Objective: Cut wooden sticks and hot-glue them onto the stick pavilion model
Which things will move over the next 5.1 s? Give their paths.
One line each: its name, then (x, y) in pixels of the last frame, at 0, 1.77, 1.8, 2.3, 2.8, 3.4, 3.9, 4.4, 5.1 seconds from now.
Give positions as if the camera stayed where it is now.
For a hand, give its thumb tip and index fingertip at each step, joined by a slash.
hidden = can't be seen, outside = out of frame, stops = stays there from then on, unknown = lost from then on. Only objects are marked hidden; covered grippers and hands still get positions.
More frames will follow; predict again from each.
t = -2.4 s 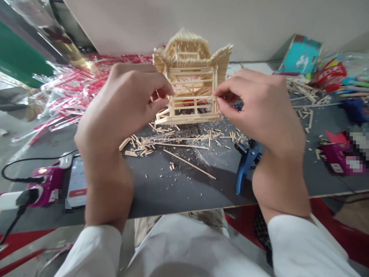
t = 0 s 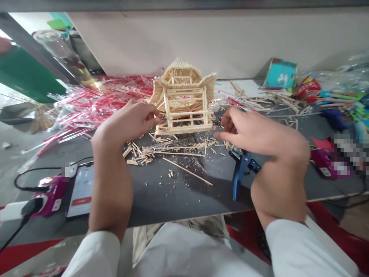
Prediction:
clear plastic ruler: (180, 148) (180, 148) (180, 148) (180, 148) (180, 148) (180, 148) (180, 148) (175, 159) (186, 165)
left hand: (161, 122)/(159, 123) (177, 110)/(175, 111) (177, 109)/(175, 111) (179, 113)/(175, 114) (168, 123)/(166, 125) (156, 144)/(157, 141) (159, 152)/(158, 148) (151, 151)/(152, 146) (156, 153)/(160, 151)
right hand: (215, 134)/(222, 128) (216, 132)/(226, 136) (216, 132)/(226, 136) (218, 140)/(227, 141) (230, 137)/(233, 138) (201, 150)/(200, 149) (198, 148)/(197, 150) (206, 150)/(206, 150) (208, 148)/(211, 143)

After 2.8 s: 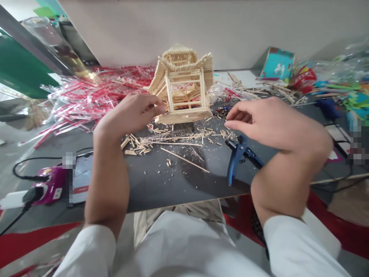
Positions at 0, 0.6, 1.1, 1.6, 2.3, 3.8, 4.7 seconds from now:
clear plastic ruler: (176, 139) (176, 139) (176, 139) (176, 139) (180, 139) (199, 97) (201, 100)
left hand: (164, 110)/(163, 113) (154, 132)/(155, 130) (157, 141)/(156, 139) (149, 141)/(150, 136) (154, 141)/(157, 139) (166, 100)/(163, 95) (173, 106)/(166, 97)
right hand: (226, 123)/(228, 124) (198, 139)/(197, 138) (196, 138)/(194, 140) (204, 139)/(203, 140) (205, 137)/(208, 132) (231, 90)/(236, 87) (227, 92)/(234, 93)

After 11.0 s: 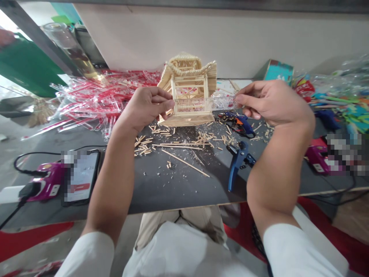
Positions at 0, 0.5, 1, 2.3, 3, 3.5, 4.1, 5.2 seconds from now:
clear plastic ruler: (204, 102) (204, 102) (208, 98) (188, 166) (180, 157) (179, 158) (177, 157) (178, 155)
long thin wooden stick: (186, 163) (186, 163) (186, 163) (173, 138) (170, 145) (169, 146) (168, 146) (171, 147)
left hand: (174, 105)/(171, 102) (174, 106)/(171, 102) (173, 101)/(170, 99) (170, 146)/(172, 147) (162, 136)/(164, 138) stops
right hand: (235, 100)/(235, 102) (234, 100)/(235, 102) (237, 89)/(244, 90) (184, 143)/(186, 144) (181, 150)/(185, 151) (181, 151)/(185, 151) (179, 151)/(181, 152) (177, 149)/(179, 150)

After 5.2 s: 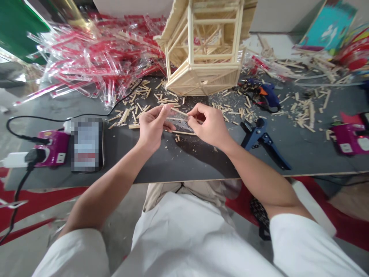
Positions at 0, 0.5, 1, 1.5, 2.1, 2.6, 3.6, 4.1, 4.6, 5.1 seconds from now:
long thin wooden stick: (183, 114) (183, 114) (184, 114) (186, 114) (187, 116) (186, 116) (187, 114) (187, 115) (186, 119) (187, 121)
left hand: (171, 103)/(174, 108) (171, 103)/(174, 108) (171, 103)/(174, 108) (181, 119)/(185, 108) (182, 119)/(187, 115) (182, 119)/(186, 114) (181, 117)/(188, 113) (181, 119)/(186, 117) (178, 119)/(183, 116) (181, 121)/(184, 118)
right hand: (189, 119)/(190, 121) (189, 119)/(191, 122) (189, 119)/(192, 121) (191, 119)/(194, 121) (192, 121)/(192, 122) (191, 116)/(190, 121) (192, 116)/(189, 120) (192, 117)/(190, 120) (237, 109)/(230, 105) (242, 155)/(271, 143)

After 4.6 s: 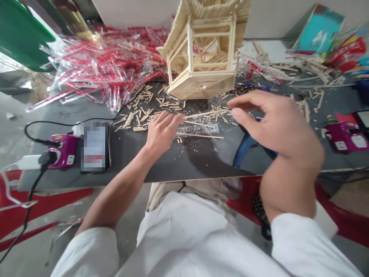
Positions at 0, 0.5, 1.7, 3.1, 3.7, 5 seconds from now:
long thin wooden stick: (187, 122) (188, 123) (185, 123) (178, 122) (184, 123) (187, 122)
blue cutting pliers: (249, 146) (255, 144) (200, 135) (198, 132) (262, 132) (277, 132)
left hand: (180, 121)/(184, 119) (183, 123)/(185, 120) (186, 128)/(184, 128) (181, 129)/(184, 128) (175, 120)/(178, 117) (179, 120)/(182, 118)
right hand: (234, 112)/(227, 107) (241, 154)/(269, 142) (199, 145)/(196, 143) (202, 137)/(206, 156) (257, 139)/(275, 136) (261, 94)/(273, 87)

